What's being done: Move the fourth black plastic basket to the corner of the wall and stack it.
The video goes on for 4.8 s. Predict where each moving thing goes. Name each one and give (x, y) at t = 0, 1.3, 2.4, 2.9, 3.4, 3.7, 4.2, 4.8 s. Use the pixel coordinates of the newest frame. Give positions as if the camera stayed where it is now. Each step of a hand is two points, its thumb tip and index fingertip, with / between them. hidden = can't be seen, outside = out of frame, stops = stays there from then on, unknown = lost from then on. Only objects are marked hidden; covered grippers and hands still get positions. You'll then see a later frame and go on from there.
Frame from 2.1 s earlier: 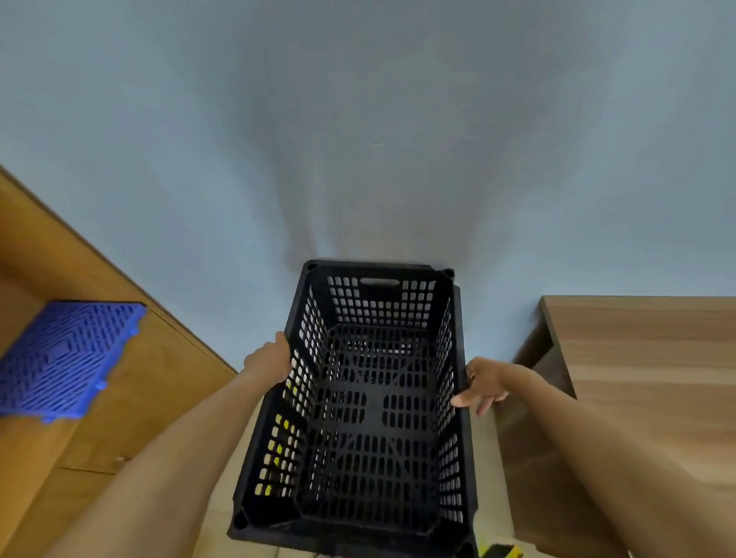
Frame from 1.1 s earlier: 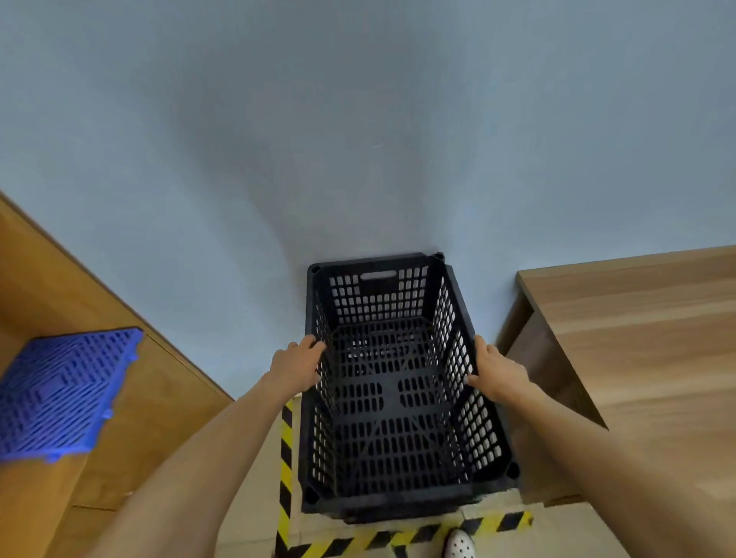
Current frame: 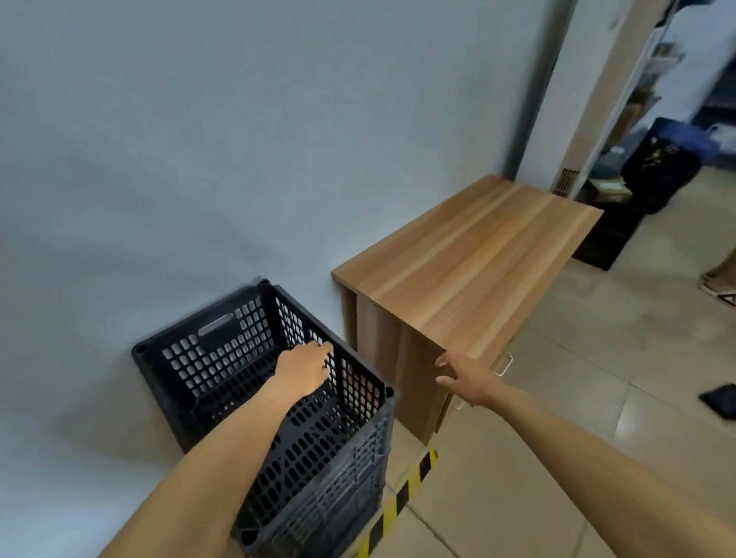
left hand: (326, 364)/(331, 344) outside unknown

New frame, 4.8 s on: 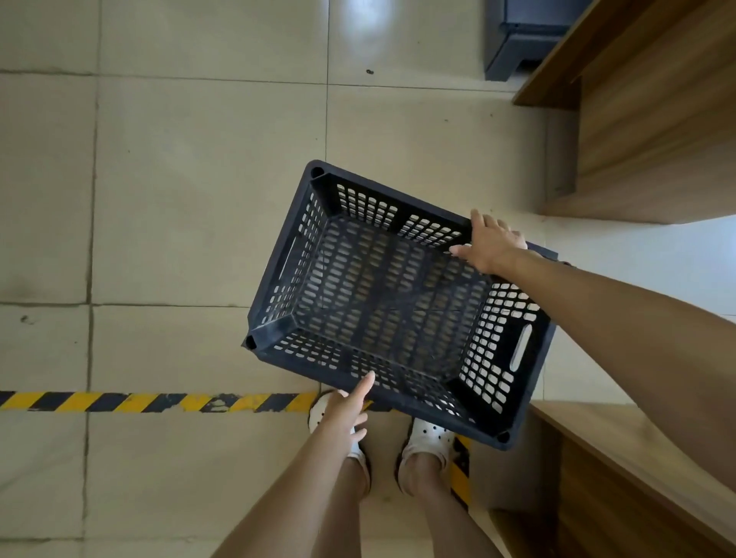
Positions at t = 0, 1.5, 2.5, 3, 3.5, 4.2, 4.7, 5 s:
black plastic basket: (397, 301) (129, 309) hidden hidden hidden hidden hidden hidden

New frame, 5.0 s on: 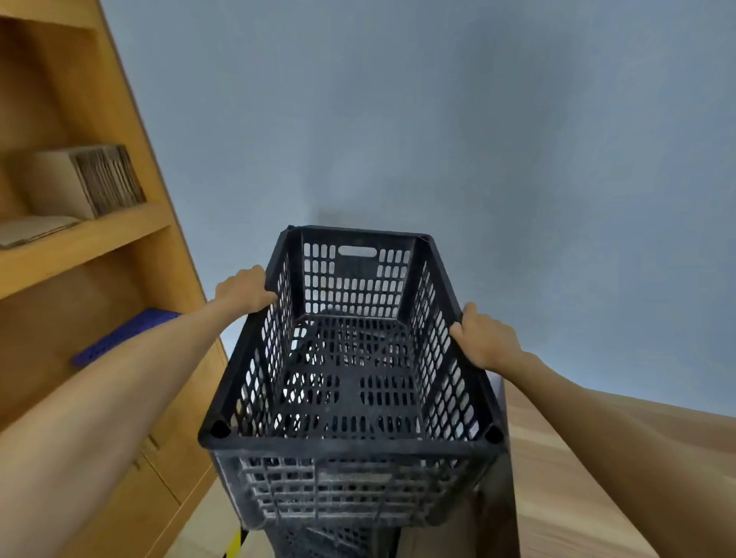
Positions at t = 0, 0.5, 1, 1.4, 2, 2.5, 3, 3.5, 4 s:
black plastic basket: (354, 374) (341, 353) (340, 355) (327, 363) (315, 344) (308, 354) (299, 357) (303, 357) (322, 349)
left hand: (272, 295)/(261, 287) (271, 287)/(257, 281) (265, 297)/(257, 272) (250, 336)/(260, 309) (233, 315)/(252, 288) (237, 311)/(243, 289) (247, 327)/(254, 295) (371, 329)/(375, 318) (420, 340)/(397, 315)
right hand: (456, 319)/(468, 324) (423, 296)/(434, 293) (427, 301)/(439, 299) (426, 320)/(430, 285) (404, 322)/(417, 283) (399, 331)/(416, 292) (401, 322)/(413, 304) (428, 307)/(424, 277) (407, 282)/(402, 276)

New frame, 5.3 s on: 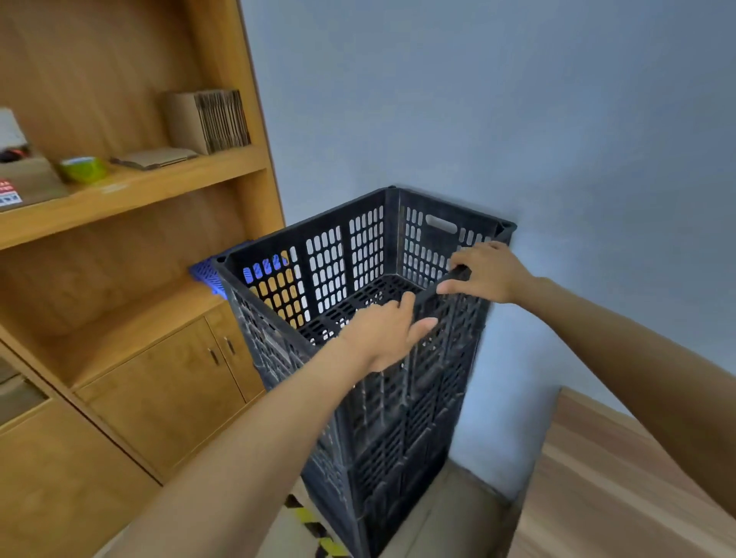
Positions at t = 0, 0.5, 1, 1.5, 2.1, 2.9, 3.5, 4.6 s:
black plastic basket: (385, 431) (378, 456) (388, 481) (353, 467) (328, 455) (320, 442) (319, 437) (329, 388)
black plastic basket: (368, 311) (367, 333) (367, 356) (337, 339) (303, 322) (304, 305) (307, 308) (337, 273)
pair of stacked black plastic baskets: (385, 500) (382, 542) outside (319, 531) (281, 505) (268, 483) (271, 475) (290, 423)
left hand: (433, 316)/(407, 290) (338, 346)/(342, 318) (341, 338)/(313, 370) (277, 308)/(250, 333) (241, 286)/(214, 309) (300, 285)/(292, 287) (299, 284)/(275, 295) (310, 235)/(287, 259)
right hand: (436, 285)/(461, 279) (377, 329)/(423, 320) (370, 359)/(433, 359) (317, 341)/(360, 347) (253, 323)/(302, 336) (284, 304)/(339, 321) (279, 304)/(325, 320) (319, 277)/(334, 266)

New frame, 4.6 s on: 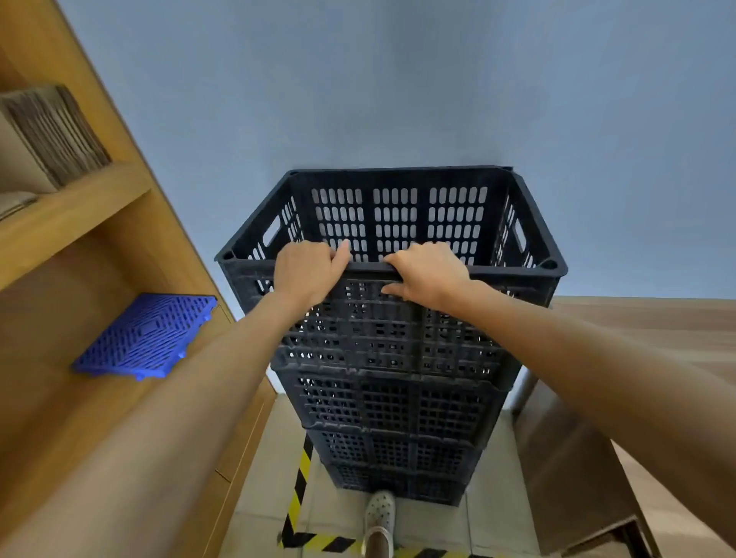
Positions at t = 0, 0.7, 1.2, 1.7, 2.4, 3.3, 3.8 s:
black plastic basket: (389, 405) (399, 386) (360, 376) (340, 402) (358, 404) (362, 398) (362, 395)
black plastic basket: (391, 274) (405, 260) (376, 254) (357, 273) (366, 269) (372, 268) (378, 261)
pair of stacked black plastic baskets: (393, 466) (397, 443) (345, 436) (323, 461) (350, 464) (353, 452) (350, 463)
left hand: (344, 240)/(320, 282) (370, 236)/(348, 272) (359, 231)/(335, 258) (327, 264)/(310, 274) (326, 256)/(309, 271) (335, 259)/(316, 271) (341, 241)/(332, 232)
right hand: (377, 286)/(383, 266) (407, 273)/(421, 263) (383, 267)/(398, 245) (363, 274)/(407, 277) (364, 267)/(403, 276) (373, 266)/(410, 272) (380, 250)/(410, 246)

